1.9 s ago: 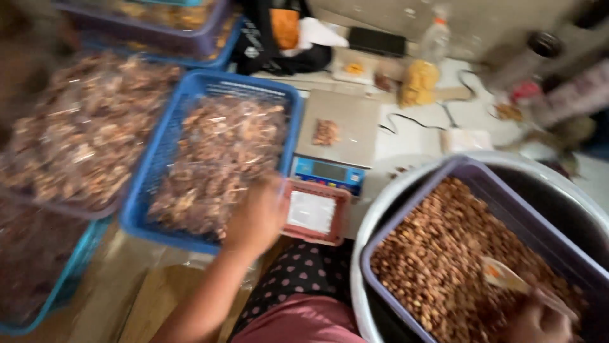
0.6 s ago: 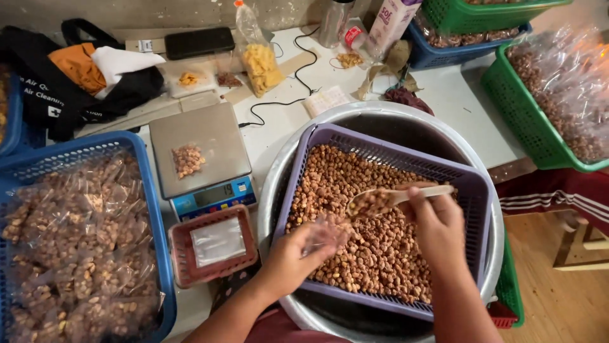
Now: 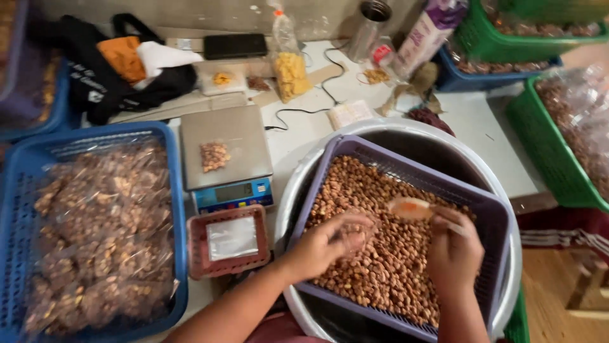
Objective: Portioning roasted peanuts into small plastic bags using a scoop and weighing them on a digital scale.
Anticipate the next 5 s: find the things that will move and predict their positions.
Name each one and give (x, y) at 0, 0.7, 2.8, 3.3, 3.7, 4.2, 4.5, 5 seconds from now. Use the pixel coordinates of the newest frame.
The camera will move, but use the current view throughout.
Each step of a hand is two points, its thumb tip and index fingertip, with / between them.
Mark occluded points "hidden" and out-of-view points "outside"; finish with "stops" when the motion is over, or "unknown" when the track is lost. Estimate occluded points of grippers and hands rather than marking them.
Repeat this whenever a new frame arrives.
white plastic spoon with orange flower print: (424, 212) (410, 223) hidden hidden hidden (409, 223) (411, 221) (400, 218)
small clear peanut bag: (352, 236) (221, 134) stops
small clear peanut bag: hidden hidden hidden hidden hidden (339, 254) (325, 233) (349, 243)
left hand: (360, 239)/(370, 226) (235, 166)/(235, 161) unknown
right hand: (440, 225)/(430, 218) (423, 223)/(420, 220) unknown

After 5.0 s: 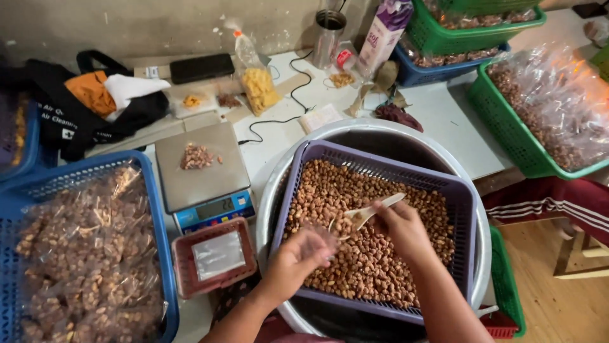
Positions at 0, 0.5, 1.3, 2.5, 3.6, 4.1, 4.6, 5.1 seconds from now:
white plastic spoon with orange flower print: (367, 212) (355, 214) (353, 209) (413, 255) (410, 247) (405, 230) (398, 228) (395, 226)
small clear peanut bag: (197, 157) (197, 157) (197, 157) (197, 157) (333, 249) (333, 255) (222, 141) (189, 152)
small clear peanut bag: (319, 242) (306, 241) (335, 234) hidden (188, 174) (188, 174) (188, 174) (190, 184)
left hand: (328, 253)/(325, 255) (321, 244)/(321, 237) (332, 252)/(335, 232) (203, 185)/(204, 175) (327, 237)/(329, 233) (321, 222)/(348, 233) (216, 135)/(221, 133) (210, 186)/(202, 179)
right hand: (379, 205)/(367, 212) (364, 207)/(359, 214) (374, 212)/(362, 209) (431, 253)/(426, 252) (429, 247)/(421, 245) (422, 228)/(414, 227) (412, 228)/(406, 226) (411, 227)/(407, 223)

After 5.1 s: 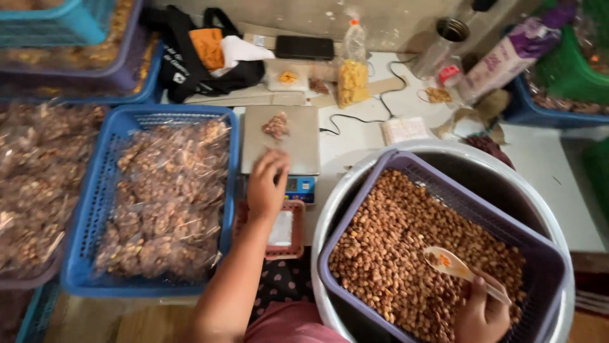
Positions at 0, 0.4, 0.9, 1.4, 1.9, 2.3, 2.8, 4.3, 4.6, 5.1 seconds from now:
white plastic spoon with orange flower print: (461, 271) (461, 271) (483, 243) (414, 249) (447, 233) (464, 236) (482, 245) (441, 258) stops
small clear peanut bag: (276, 126) (276, 126) (276, 126) (276, 126) (276, 126) (276, 126) (276, 126) (384, 262) (383, 278) (337, 163)
small clear peanut bag: (272, 159) (186, 115) hidden hidden hidden hidden hidden hidden hidden hidden
small clear peanut bag: hidden hidden hidden (269, 225) (368, 255) (391, 253) (394, 250) (269, 143) stops
left hand: (288, 167)/(282, 158) (193, 114)/(197, 111) (265, 182)/(260, 181) (275, 233)/(279, 219) (385, 257)/(385, 253) (397, 268)/(399, 263) (400, 266)/(411, 238) (378, 246)/(382, 245) (374, 254)/(393, 257) (347, 158)/(354, 162)
right hand: (480, 278)/(476, 273) (480, 280)/(474, 275) (503, 255)/(498, 245) (424, 244)/(416, 252) (466, 227)/(455, 230) (493, 233)/(473, 229) (498, 272)/(490, 260) (457, 261)/(447, 256) stops

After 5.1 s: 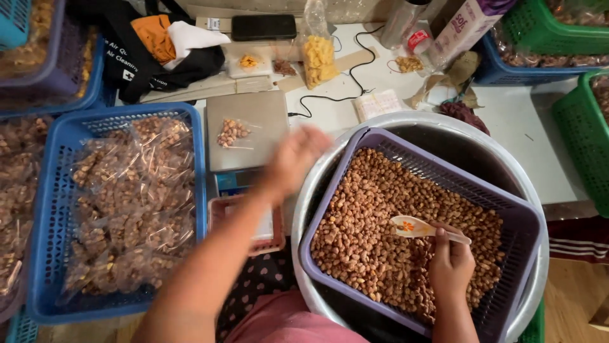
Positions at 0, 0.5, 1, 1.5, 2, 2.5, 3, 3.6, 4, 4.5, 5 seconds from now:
white plastic spoon with orange flower print: (425, 229) (412, 230) (453, 227) (465, 224) (449, 239) (452, 238) (470, 241) (426, 230) stops
small clear peanut bag: (309, 148) (255, 112) (255, 112) (255, 112) (255, 112) (335, 161) (398, 245) (297, 180) (242, 145) stops
small clear peanut bag: (234, 132) (238, 144) (373, 234) (387, 242) (316, 182) (254, 130) (254, 130) (241, 125) (288, 149) (364, 229) (274, 143)
left hand: (319, 141)/(327, 144) (257, 152)/(253, 145) (372, 247)/(389, 221) (393, 269)/(403, 227) (259, 147)/(263, 142) (323, 145)/(324, 136) (398, 273)/(406, 220) (271, 156)/(272, 149) (297, 145)/(289, 129) (364, 222)/(378, 204) (282, 143)/(288, 139)
right hand: (443, 231)/(434, 227) (428, 230)/(418, 228) (473, 228)/(459, 224) (492, 228)/(478, 222) (470, 238)/(459, 234) (475, 242)/(464, 235) (497, 255)/(490, 242) (439, 235)/(435, 229) (445, 235)/(438, 230) stops

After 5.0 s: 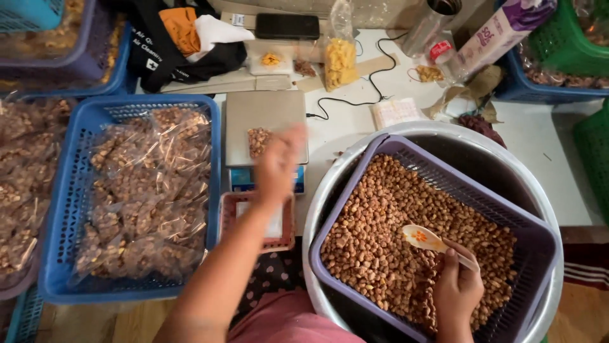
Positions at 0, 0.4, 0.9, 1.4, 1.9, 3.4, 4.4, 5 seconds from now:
white plastic spoon with orange flower print: (436, 244) (437, 244) (439, 247) (435, 179) (405, 221) (471, 193) (436, 234) (448, 232)
small clear peanut bag: (258, 142) (261, 138) (152, 131) hidden hidden hidden hidden hidden
small clear peanut bag: (293, 143) (264, 133) (155, 128) hidden hidden hidden hidden hidden
small clear peanut bag: hidden hidden hidden hidden (259, 219) (397, 222) (261, 138) (261, 138)
left hand: (300, 143)/(306, 139) (261, 130)/(261, 124) (157, 117)/(148, 110) (265, 206)/(257, 204) (255, 236)/(261, 208) (402, 237)/(410, 213) (255, 200)/(256, 199) (381, 241)/(382, 238)
right hand: (454, 251)/(447, 246) (454, 251)/(449, 243) (454, 245)/(449, 243) (444, 192)/(445, 184) (411, 221)/(400, 219) (475, 200)/(465, 186) (458, 227)/(441, 227) (470, 230)/(456, 225)

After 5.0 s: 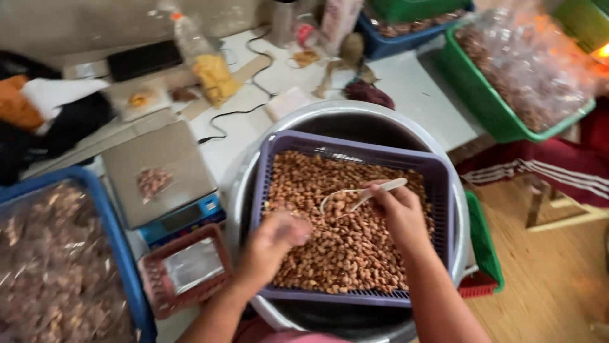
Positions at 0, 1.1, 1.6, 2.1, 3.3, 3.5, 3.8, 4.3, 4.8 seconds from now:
white plastic spoon with orange flower print: (360, 197) (391, 204) (373, 195) (356, 186) (345, 196) (354, 183) (327, 199) (375, 190) (367, 197)
small clear peanut bag: (154, 182) hidden outside (3, 208) hidden hidden hidden hidden hidden
small clear peanut bag: (288, 229) (164, 163) (137, 156) stops
small clear peanut bag: hidden hidden hidden hidden (256, 231) (293, 226) (308, 220) (177, 202) (150, 196)
left hand: (302, 234)/(303, 230) (173, 162)/(152, 149) outside (41, 210)/(2, 202) (261, 230)/(263, 227) (302, 236)/(296, 222) (310, 240)/(310, 218) (182, 197)/(188, 188) (122, 161)/(111, 153)
right hand: (374, 187)/(364, 188) (407, 205)/(403, 200) unknown

